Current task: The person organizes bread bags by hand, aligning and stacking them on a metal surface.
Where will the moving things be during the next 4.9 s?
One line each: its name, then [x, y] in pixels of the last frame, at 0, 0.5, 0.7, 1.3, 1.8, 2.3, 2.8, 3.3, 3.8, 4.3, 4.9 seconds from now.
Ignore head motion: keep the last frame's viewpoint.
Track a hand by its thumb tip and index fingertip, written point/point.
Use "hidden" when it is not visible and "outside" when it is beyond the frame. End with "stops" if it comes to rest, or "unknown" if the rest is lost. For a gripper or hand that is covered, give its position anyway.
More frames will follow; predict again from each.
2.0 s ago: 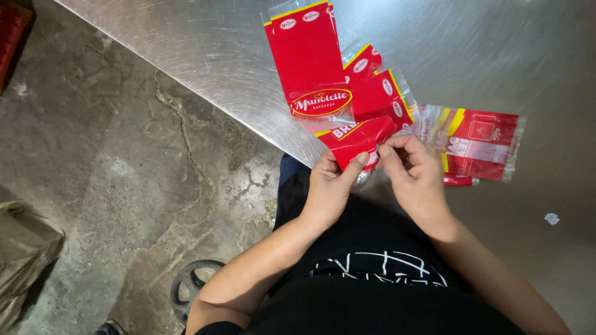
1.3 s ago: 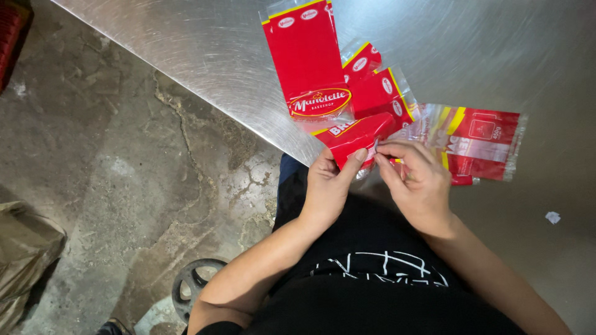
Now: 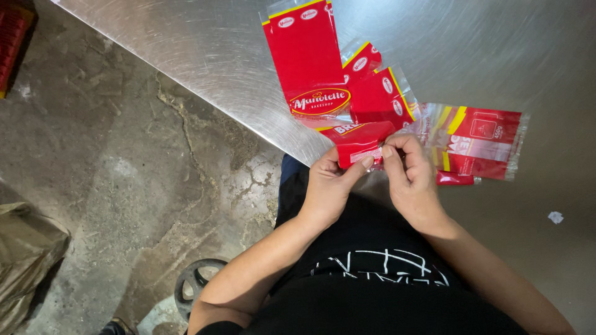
stack of red bread bags: [319, 98] [318, 97] [316, 100] [325, 102] [315, 100] [305, 103] [311, 100] [290, 99] [293, 100] [300, 98] [296, 103]
red loaf bread bag: [385, 99] [385, 99] [385, 99] [385, 99] [385, 99] [395, 115] [421, 193] [333, 108] [332, 106] [334, 89] [325, 93]
small white sticker: [376, 154] [393, 143] [444, 142] [557, 195] [555, 212] stops
left hand: [368, 160]/[369, 147] [364, 159]/[364, 145] [351, 159]/[352, 144] [352, 158]/[348, 141] [314, 157]/[313, 143] [310, 160]/[308, 146] [328, 153]/[327, 138] [338, 158]/[338, 145] [338, 161]/[339, 147] [330, 158]/[343, 145] [343, 157]/[351, 146]
right hand: [385, 150]/[385, 148] [404, 140]/[396, 143] [454, 142]/[445, 143] [535, 200]/[546, 197] [409, 149]/[426, 127] [414, 119]/[426, 117] [452, 150]/[469, 148] [365, 20]/outside [385, 166]/[384, 162] [373, 116]/[373, 112] [367, 166]/[371, 150]

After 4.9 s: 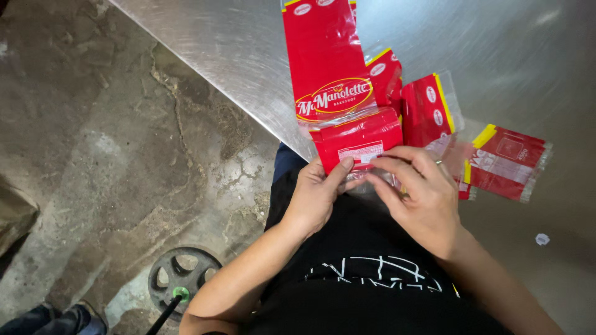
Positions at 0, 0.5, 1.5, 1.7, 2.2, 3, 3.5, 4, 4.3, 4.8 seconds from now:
stack of red bread bags: [305, 100] [304, 101] [305, 103] [306, 103] [313, 101] [304, 100] [302, 102] [294, 103] [290, 105] [288, 109]
red loaf bread bag: [340, 96] [339, 96] [339, 97] [339, 97] [344, 97] [332, 89] [333, 91] [323, 93] [316, 96] [313, 100]
red loaf bread bag: [431, 119] [431, 119] [431, 119] [431, 119] [431, 119] [431, 119] [429, 108] [447, 104] [430, 114] [511, 128]
small white sticker: [370, 156] [372, 158] [369, 157] [371, 157] [406, 147] [533, 207] hidden hidden hidden hidden
left hand: [347, 162]/[356, 151] [359, 168]/[364, 161] [359, 165]/[365, 159] [361, 166]/[366, 160] [362, 165]/[367, 154] [335, 160]/[339, 149] [335, 161]/[340, 152] [338, 164]/[344, 154] [336, 165]/[343, 157] [340, 164]/[346, 159]
right hand: [372, 175]/[379, 160] [372, 171]/[379, 162] [372, 169]/[378, 159] [376, 166]/[382, 157] [417, 150]/[411, 150] [515, 208]/[528, 206] [410, 159]/[432, 136] [460, 129]/[471, 120] [441, 129]/[453, 137] [567, 121]/[589, 69]

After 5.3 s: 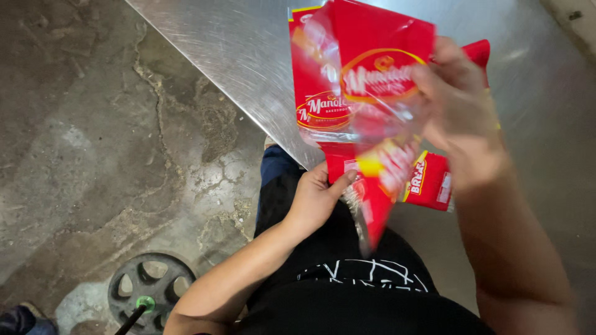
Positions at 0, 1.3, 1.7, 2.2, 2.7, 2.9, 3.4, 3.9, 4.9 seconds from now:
stack of red bread bags: [305, 110] [311, 105] [307, 104] [312, 106] [312, 104] [317, 104] [320, 71] [321, 78] [303, 98]
red loaf bread bag: [382, 93] [349, 99] [346, 103] [357, 106] [359, 104] [361, 105] [364, 103] [365, 113] [342, 109]
red loaf bread bag: [475, 63] [475, 63] [475, 63] [475, 63] [475, 63] [475, 63] [475, 63] [475, 63] [510, 78]
small white sticker: hidden [373, 174] [371, 160] [375, 163] [377, 164] [383, 163] [531, 214] hidden hidden
left hand: [352, 174]/[357, 165] [355, 173]/[359, 167] [352, 164]/[361, 157] [360, 171]/[364, 158] [365, 173]/[368, 162] [367, 175]/[370, 163] [339, 167]/[340, 161] [345, 174]/[345, 165] [349, 181]/[354, 174]
right hand: [418, 72]/[413, 53] [361, 119]/[372, 71] [368, 180]/[379, 162] [376, 177]/[385, 160] [380, 169]/[386, 163] [389, 163]/[390, 160] [532, 215]/[532, 219] [496, 218]/[510, 215] [579, 110]/[584, 102]

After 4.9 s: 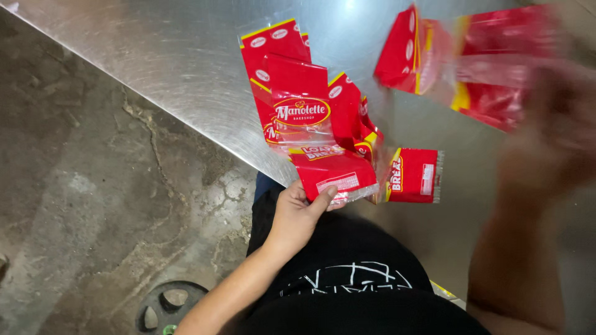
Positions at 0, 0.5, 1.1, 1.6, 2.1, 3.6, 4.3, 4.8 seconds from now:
stack of red bread bags: [274, 116] [274, 117] [283, 115] [282, 119] [282, 100] [300, 109] stops
red loaf bread bag: [304, 123] [302, 121] [313, 113] [312, 115] hidden hidden hidden hidden
red loaf bread bag: [456, 67] [465, 150] [387, 116] [369, 107] [322, 114] [321, 120] stops
left hand: [332, 188]/[336, 180] [332, 188]/[336, 179] [345, 197]/[348, 181] [349, 199]/[355, 189] [343, 198]/[349, 186] [341, 181]/[349, 169] stops
right hand: [530, 86]/[533, 77] [541, 170]/[545, 168] [360, 194]/[337, 181] [367, 171]/[336, 155] [369, 197]/[343, 182] [351, 190]/[361, 176] [355, 184]/[358, 175] [353, 184]/[355, 172]

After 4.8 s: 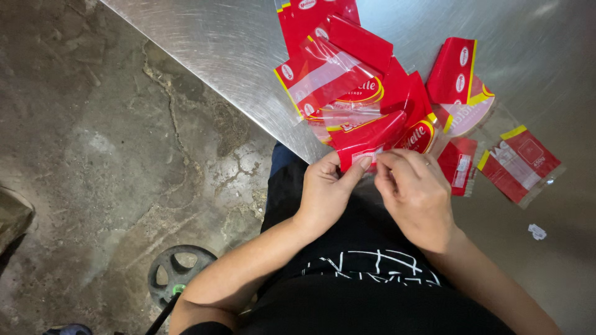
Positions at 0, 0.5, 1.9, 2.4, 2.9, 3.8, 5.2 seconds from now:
stack of red bread bags: [326, 84] [325, 85] [326, 87] [328, 88] [328, 87] [324, 62] hidden
red loaf bread bag: [481, 116] [481, 116] [481, 116] [481, 116] [481, 116] [481, 116] outside
small white sticker: [376, 154] [376, 154] [378, 152] [379, 154] [383, 158] [525, 209] hidden
left hand: [367, 161]/[371, 152] [367, 162]/[371, 153] [368, 162]/[371, 152] [369, 164]/[372, 154] [369, 165]/[372, 155] [347, 157]/[347, 146] unknown
right hand: [379, 168]/[384, 156] [379, 166]/[383, 156] [382, 167]/[386, 156] [381, 165]/[388, 157] [388, 160]/[389, 157] [519, 214]/[526, 215] outside

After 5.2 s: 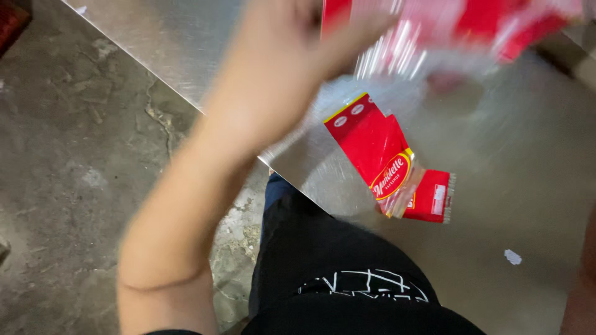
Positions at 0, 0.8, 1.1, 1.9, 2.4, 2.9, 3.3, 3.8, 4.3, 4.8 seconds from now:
red loaf bread bag: [498, 26] [335, 112] [335, 117] [331, 117] [332, 119] [332, 119] [332, 120] [331, 121] [329, 121] [344, 115]
right hand: [542, 43]/[550, 34] [350, 193]/[342, 175] [346, 207]/[341, 182] [359, 192]/[359, 183] [363, 190]/[359, 183] [361, 192]/[363, 182] [361, 189]/[361, 179] [360, 187]/[361, 178] [363, 184]/[363, 171] [360, 185]/[365, 177]

